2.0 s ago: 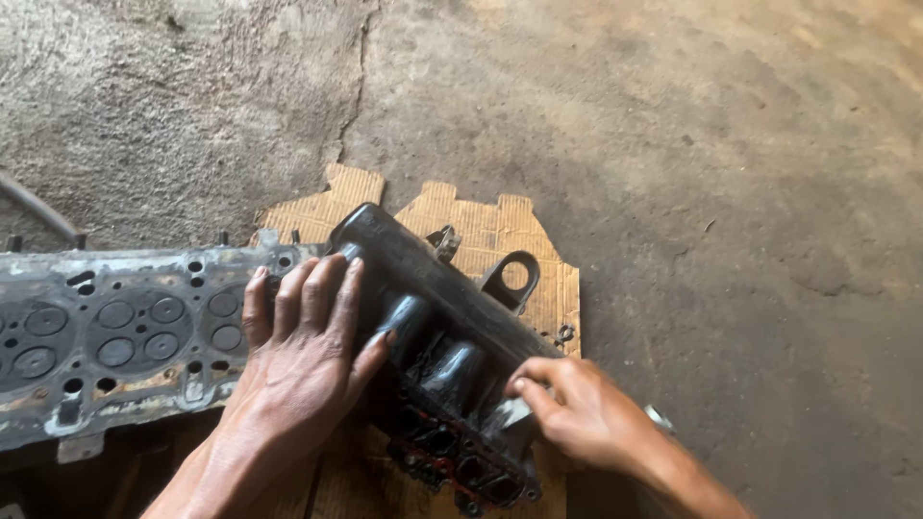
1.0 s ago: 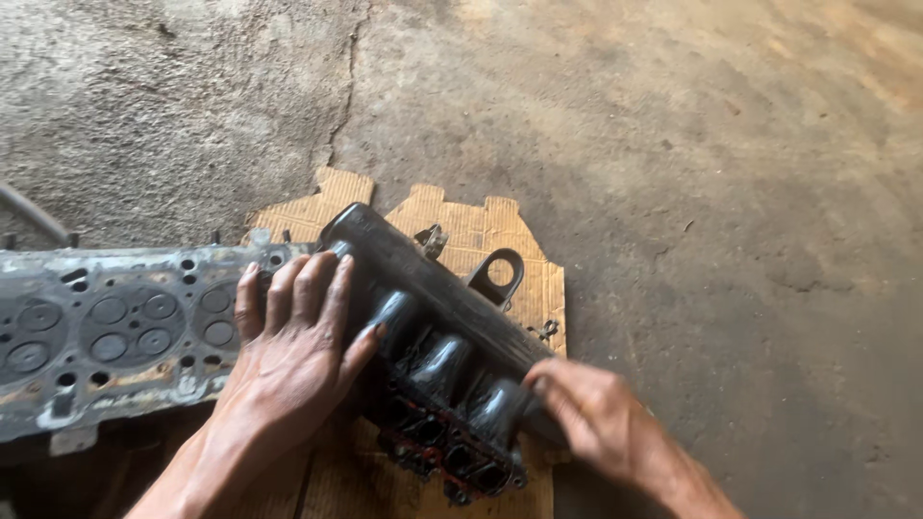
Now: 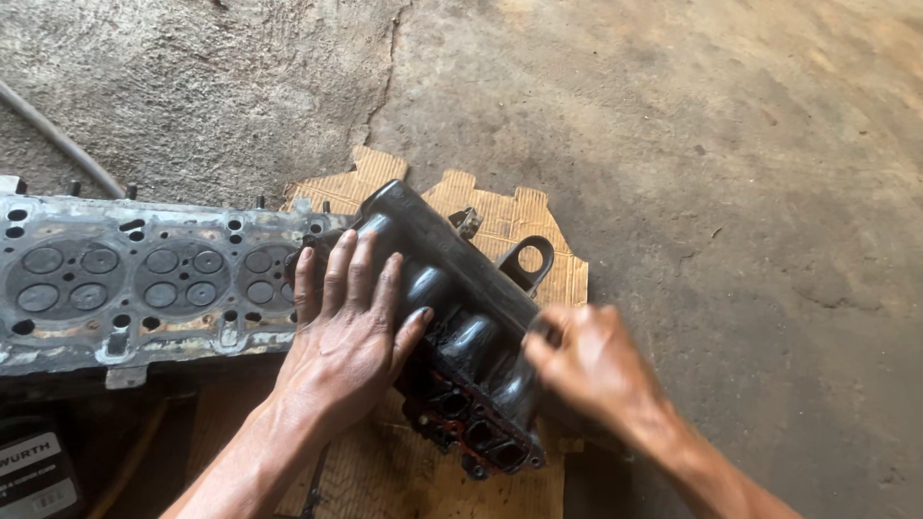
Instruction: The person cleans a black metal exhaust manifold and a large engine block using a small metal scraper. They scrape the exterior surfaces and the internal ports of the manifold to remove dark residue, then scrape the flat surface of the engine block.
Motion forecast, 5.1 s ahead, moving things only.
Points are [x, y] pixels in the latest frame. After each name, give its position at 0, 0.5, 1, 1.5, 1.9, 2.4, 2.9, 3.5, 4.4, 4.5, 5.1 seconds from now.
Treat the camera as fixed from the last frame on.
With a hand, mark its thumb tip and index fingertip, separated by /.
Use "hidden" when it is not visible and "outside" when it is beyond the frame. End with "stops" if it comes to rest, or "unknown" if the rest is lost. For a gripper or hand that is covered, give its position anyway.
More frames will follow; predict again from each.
small metal scraper: [544, 340] [540, 347] [571, 382] [560, 410] [556, 415] [549, 421] [554, 399] [560, 400] [562, 391] [565, 393] [559, 420]
right hand: [538, 336]/[538, 340] [537, 343]/[540, 352] [579, 381]/[568, 385] [566, 393]/[554, 389] [569, 391]/[555, 394] [559, 391]/[546, 383] [568, 384]/[557, 383] [584, 394]/[569, 384] [580, 396]/[567, 392] [581, 397]/[567, 393] [581, 414]/[562, 409]

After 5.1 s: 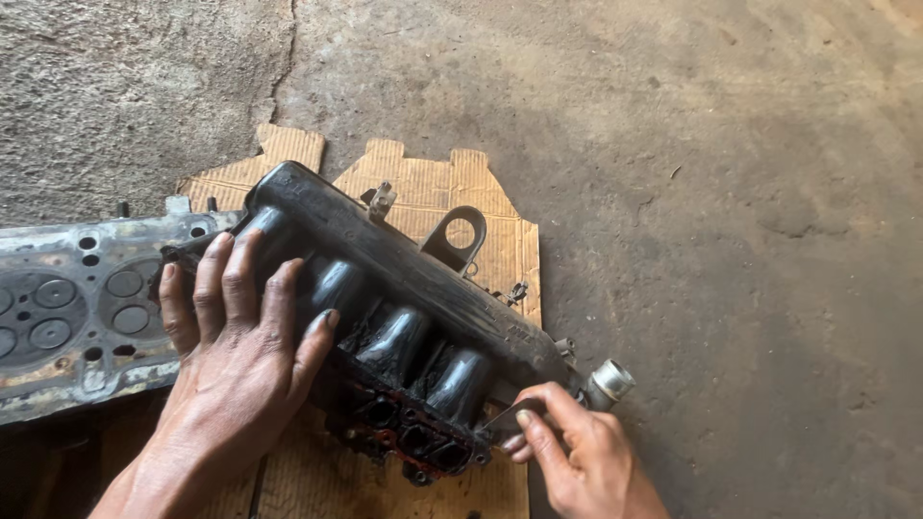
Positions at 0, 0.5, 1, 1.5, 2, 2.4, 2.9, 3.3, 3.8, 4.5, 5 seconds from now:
black engine manifold: [372, 320] [372, 320] [372, 320] [372, 320] [372, 320] [372, 320] [372, 320] [372, 320] [372, 320] [382, 339] [472, 371]
small metal scraper: [509, 420] [488, 422] [502, 433] [512, 441] [519, 454] [516, 435] [496, 431] [506, 430] [515, 453] [591, 429] [669, 410]
left hand: [326, 325]/[286, 259] [334, 329]/[291, 262] [344, 327]/[302, 264] [338, 328]/[298, 264] [331, 328]/[291, 262] [331, 330]/[292, 265] [329, 333]/[289, 267] [328, 327]/[289, 263] [327, 330]/[292, 264] [433, 443]/[465, 360] [543, 401]/[541, 372]
right hand: [531, 410]/[512, 407] [502, 431]/[486, 409] [500, 425]/[483, 421] [533, 444]/[529, 425] [539, 453]/[533, 440] [541, 446]/[529, 432] [521, 447]/[504, 424] [531, 445]/[512, 422] [541, 464]/[530, 444] [604, 442]/[594, 425] [683, 430]/[679, 412]

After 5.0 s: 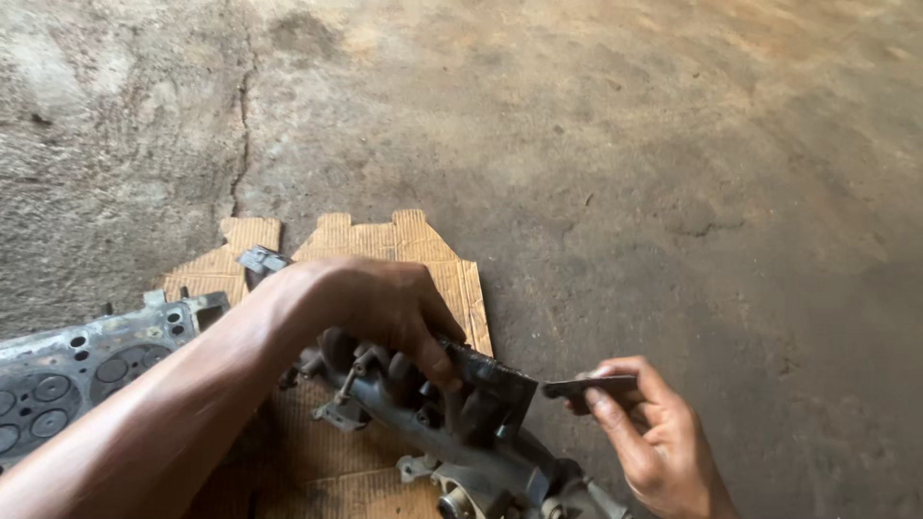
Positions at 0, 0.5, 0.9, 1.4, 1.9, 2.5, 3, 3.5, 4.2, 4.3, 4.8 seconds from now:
black engine manifold: [404, 382] [401, 366] [399, 374] [422, 386] [365, 371] [337, 387] [380, 354] [372, 349] [345, 353] stops
small metal scraper: [586, 386] [571, 345] [547, 385] [596, 437] [492, 394] [447, 371] [400, 474] outside [458, 421] [448, 379] [404, 347]
left hand: [455, 391]/[462, 372] [445, 364]/[429, 334] [430, 377]/[421, 342] [417, 399]/[435, 390] [344, 366]/[382, 306] [330, 483]/[335, 410] [354, 363]/[397, 371] [375, 388]/[370, 348] [383, 489]/[320, 354] [383, 483]/[312, 358] [371, 473]/[294, 355]
right hand: [599, 400]/[594, 386] [583, 356]/[578, 355] [573, 392]/[563, 385] [606, 440]/[597, 420] [499, 399]/[491, 398] [460, 358]/[454, 361] outside outside [481, 434]/[484, 425] [463, 392]/[465, 392] [397, 364]/[399, 345]

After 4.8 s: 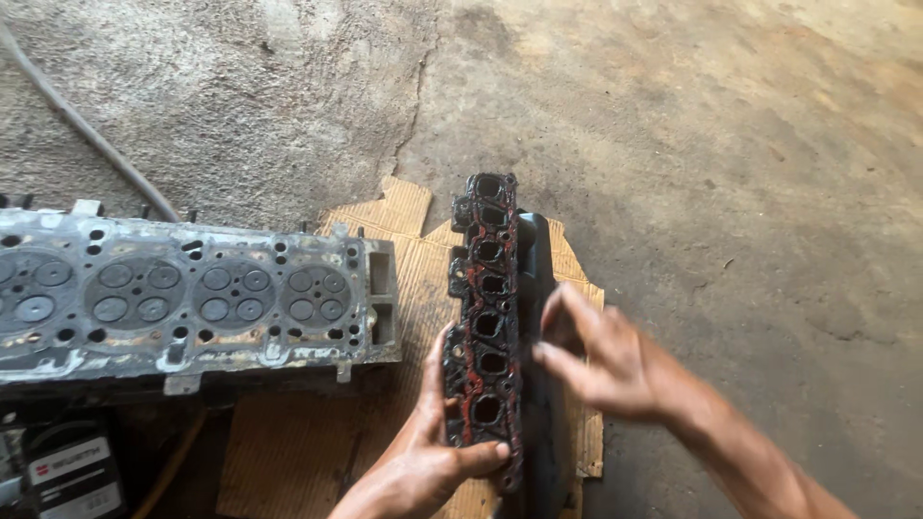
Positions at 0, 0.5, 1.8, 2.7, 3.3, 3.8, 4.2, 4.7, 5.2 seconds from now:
black engine manifold: [505, 332] [501, 343] [497, 340] [460, 331] [453, 317] [453, 318] [451, 330] [476, 336] [514, 424]
small metal scraper: [548, 343] [565, 310] [526, 360] [546, 313] [507, 304] [489, 291] [468, 301] [526, 302] [594, 372]
left hand: [506, 451]/[443, 320] [478, 449]/[454, 322] [476, 431]/[440, 301] [420, 403]/[368, 303] [424, 384]/[351, 283] [426, 362]/[366, 281] [428, 376]/[361, 291] [445, 371]/[375, 307] [490, 407]/[450, 385]
right hand: [539, 358]/[543, 340] [551, 327]/[560, 298] [504, 375]/[522, 354] [536, 317]/[542, 308] [508, 294]/[511, 297] [492, 295]/[483, 308] [492, 293]/[480, 300] [543, 318]/[530, 310] [602, 379]/[598, 369]

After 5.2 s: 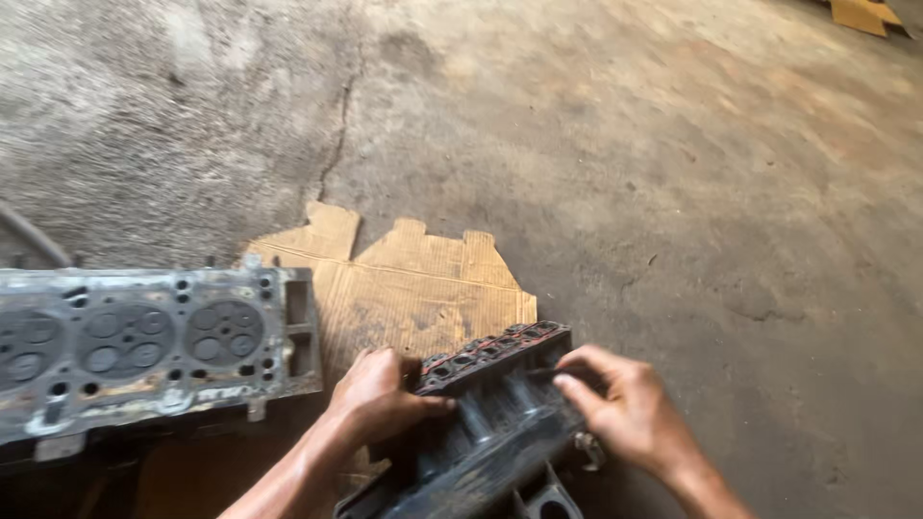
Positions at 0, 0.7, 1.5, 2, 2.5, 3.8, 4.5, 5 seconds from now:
black engine manifold: [476, 425] [502, 416] stops
small metal scraper: [552, 373] [539, 372] hidden hidden hidden [492, 417] [487, 384] hidden
left hand: [451, 408]/[415, 389] [466, 389]/[451, 357] [463, 388]/[445, 357] [449, 354]/[441, 386] [441, 350]/[448, 359] [449, 354]/[446, 375] [453, 353]/[454, 371] [454, 349]/[460, 366]
right hand: [559, 380]/[557, 370] [536, 360]/[544, 370] [515, 395]/[512, 379] [511, 416]/[492, 389] [515, 414]/[494, 385] [504, 399]/[492, 409] [487, 401]/[476, 388] [489, 440]/[485, 429]

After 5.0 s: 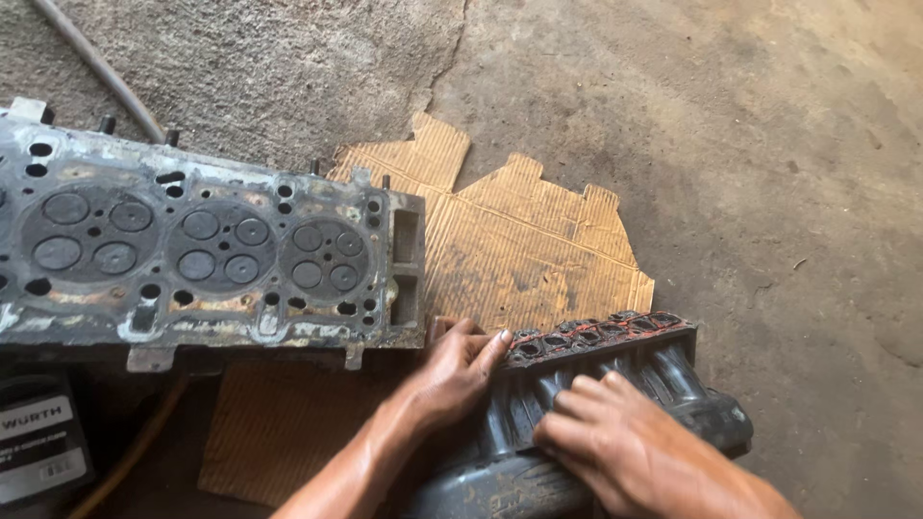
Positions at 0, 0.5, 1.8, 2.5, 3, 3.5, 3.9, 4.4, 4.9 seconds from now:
black engine manifold: [565, 421] [565, 421] [565, 421] [567, 435] [557, 439] stops
small metal scraper: hidden hidden [521, 409] [512, 450] [502, 428] [496, 397] [491, 406] hidden hidden
left hand: [512, 335]/[510, 351] [498, 329]/[498, 366] [478, 317]/[493, 331] [464, 446]/[432, 371] [462, 450]/[433, 401] [460, 451]/[433, 400] [448, 452]/[424, 402] stops
right hand: [552, 454]/[546, 439] [537, 409]/[531, 383] [534, 415]/[531, 397] [504, 461]/[503, 426] [516, 435]/[515, 412] [497, 409]/[517, 399] [486, 415]/[509, 398] [472, 427]/[472, 405] [473, 415]/[475, 397]

